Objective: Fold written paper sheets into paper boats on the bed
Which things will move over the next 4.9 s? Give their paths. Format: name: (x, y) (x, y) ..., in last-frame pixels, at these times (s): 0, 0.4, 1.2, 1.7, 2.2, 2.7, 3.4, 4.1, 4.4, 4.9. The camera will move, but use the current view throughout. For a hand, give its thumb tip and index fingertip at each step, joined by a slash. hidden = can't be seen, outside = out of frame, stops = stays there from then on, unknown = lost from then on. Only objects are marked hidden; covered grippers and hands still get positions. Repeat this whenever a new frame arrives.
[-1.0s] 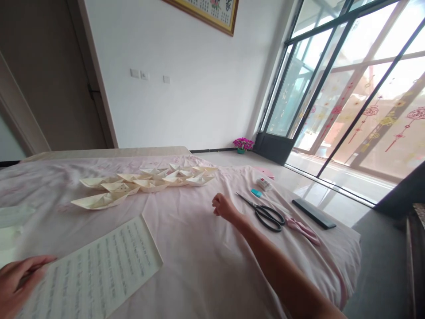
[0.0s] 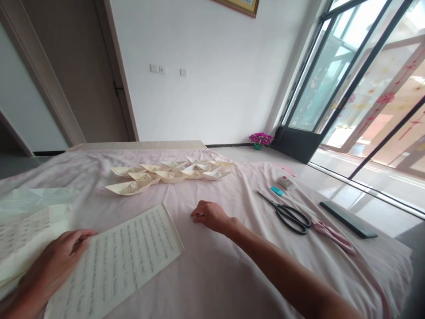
white paper boat: (216, 174) (216, 174) (216, 174) (216, 174) (216, 174) (214, 172) (164, 196) (159, 196) (159, 198) (154, 198)
cream paper boat: (195, 174) (195, 174) (195, 174) (195, 174) (195, 174) (195, 174) (195, 174) (175, 184) (163, 193) (157, 197)
right hand: (195, 220)/(191, 218) (194, 213)/(194, 216) (263, 194)/(253, 192) (173, 265)/(164, 229) (182, 218)/(177, 210) (220, 178)/(219, 178) (169, 189)/(171, 197) (175, 179)/(178, 186) (161, 190)/(165, 194) (168, 182)/(166, 185)

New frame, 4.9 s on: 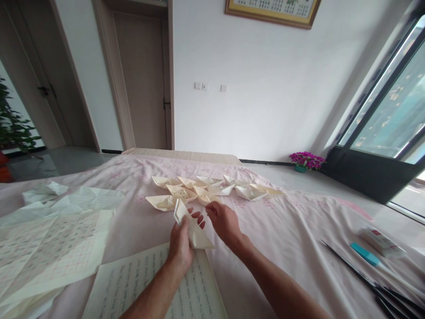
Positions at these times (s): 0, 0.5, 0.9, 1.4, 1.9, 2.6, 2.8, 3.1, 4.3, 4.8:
white paper boat: (191, 227) (189, 225) (189, 226) (186, 228) (170, 227) (161, 224) (164, 220) stops
cream paper boat: (209, 197) (204, 201) (193, 221) (191, 228) (175, 228) hidden hidden hidden hidden hidden
cream paper boat with writing: (164, 202) (164, 202) (164, 202) (164, 202) (164, 202) (171, 207) (173, 213) (172, 216) hidden hidden
cream paper boat with writing: (181, 191) (181, 191) (181, 191) (181, 191) (181, 191) (181, 191) (181, 191) (181, 191) (169, 208) (169, 217)
left hand: (191, 215)/(191, 209) (192, 213)/(190, 208) (181, 208)/(196, 208) (191, 215)/(195, 213) (169, 208)/(168, 209) (159, 208)/(162, 204) (160, 206)/(170, 201) (171, 204)/(175, 201) (157, 203)/(168, 202) (166, 203)/(165, 201)
right hand: (208, 210)/(204, 212) (210, 206)/(210, 215) (199, 222)/(204, 232) (195, 236)/(202, 242) (191, 222)/(192, 232) (173, 208)/(175, 211) (174, 215)/(175, 217) (173, 216)/(176, 222) (174, 208)/(177, 211) (175, 208)/(179, 210)

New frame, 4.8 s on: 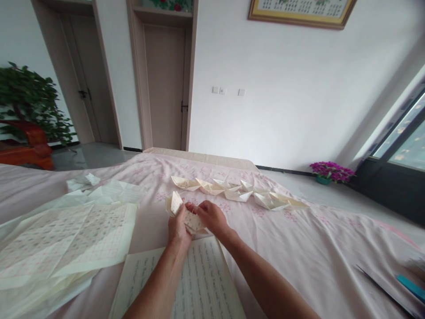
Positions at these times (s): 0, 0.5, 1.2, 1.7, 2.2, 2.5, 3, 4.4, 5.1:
white paper boat: (186, 217) (187, 218) (190, 214) (188, 213) (185, 217) (179, 215) (185, 214) (194, 210) hidden
cream paper boat with writing: (211, 188) (209, 186) (192, 206) (189, 211) (187, 218) (182, 217) hidden hidden hidden
cream paper boat with writing: (185, 184) (185, 184) (185, 184) (185, 184) (185, 184) (182, 182) (190, 196) (197, 212) hidden
left hand: (187, 204)/(186, 202) (186, 200)/(186, 207) (184, 199)/(193, 198) (190, 203)/(193, 198) (186, 202)/(185, 201) (178, 203)/(176, 204) (179, 201)/(183, 200) (199, 202)/(201, 200) unknown
right hand: (196, 209)/(199, 211) (210, 191)/(209, 194) (197, 204)/(201, 211) (195, 214)/(192, 199) (193, 208)/(186, 205) (189, 196)/(184, 186) (205, 198)/(198, 187) (206, 214)/(199, 204) (273, 209)/(272, 209)

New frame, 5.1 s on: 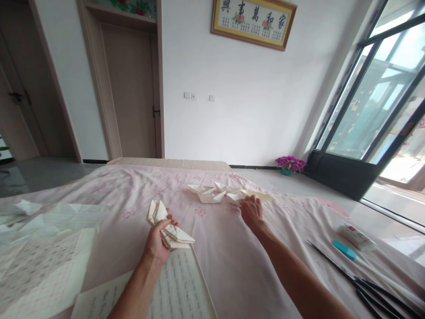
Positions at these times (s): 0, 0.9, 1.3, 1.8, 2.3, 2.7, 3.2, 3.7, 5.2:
white paper boat: hidden (170, 229) (171, 225) (172, 229) (173, 228) (170, 224) (172, 226) (177, 239) hidden
white paper boat: (242, 198) (181, 213) (174, 218) (175, 227) (176, 228) hidden hidden hidden hidden
white paper boat: (211, 196) (211, 196) (211, 196) (212, 196) (198, 206) (177, 216) (178, 227) (181, 237) hidden
right hand: (242, 205)/(242, 205) (187, 209)/(187, 217) (180, 216)/(183, 221) (198, 207)/(198, 205) (199, 198)/(200, 208) (176, 217)/(181, 219) (171, 235)/(176, 229) (181, 253)/(184, 257) outside

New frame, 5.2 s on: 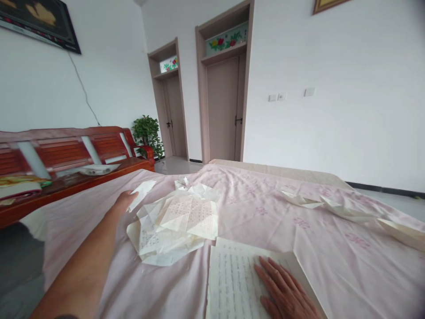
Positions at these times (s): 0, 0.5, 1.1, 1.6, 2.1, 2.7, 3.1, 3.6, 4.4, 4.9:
pad of handwritten paper sheets: (256, 282) (256, 282) (254, 291) (290, 283) (298, 272) (302, 279) (308, 281) (312, 280) (320, 282) (319, 281)
right hand: (266, 300)/(258, 268) (267, 296)/(255, 267) (318, 305)/(316, 274) outside/(321, 280) (307, 310)/outside (310, 290)/(317, 309) outside/(292, 300) (303, 308)/(291, 297) (305, 294)/(305, 307) (310, 297)/(310, 311)

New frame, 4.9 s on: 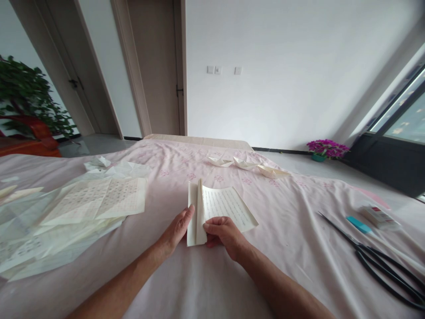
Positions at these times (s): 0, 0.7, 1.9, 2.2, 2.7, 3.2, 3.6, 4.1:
pad of handwritten paper sheets: (221, 211) (211, 203) (208, 205) (209, 203) (220, 202) stops
left hand: (196, 207)/(206, 210) (175, 200)/(176, 201) (152, 193)/(151, 195) (163, 186)/(163, 188) (202, 207)/(201, 201) (204, 207)/(200, 200) stops
right hand: (203, 224)/(204, 232) (257, 193)/(256, 197) (216, 213)/(209, 209) (200, 217)/(195, 216) (200, 202)/(202, 208) stops

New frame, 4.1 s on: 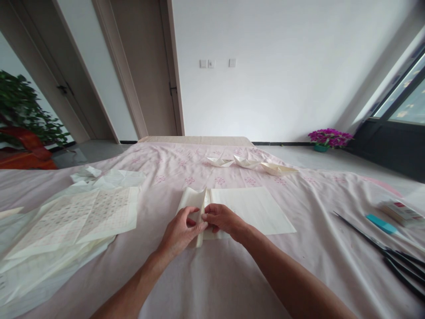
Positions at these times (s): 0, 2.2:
pad of handwritten paper sheets: (222, 212) (204, 212)
right hand: (201, 217)/(205, 217) (240, 190)/(248, 201)

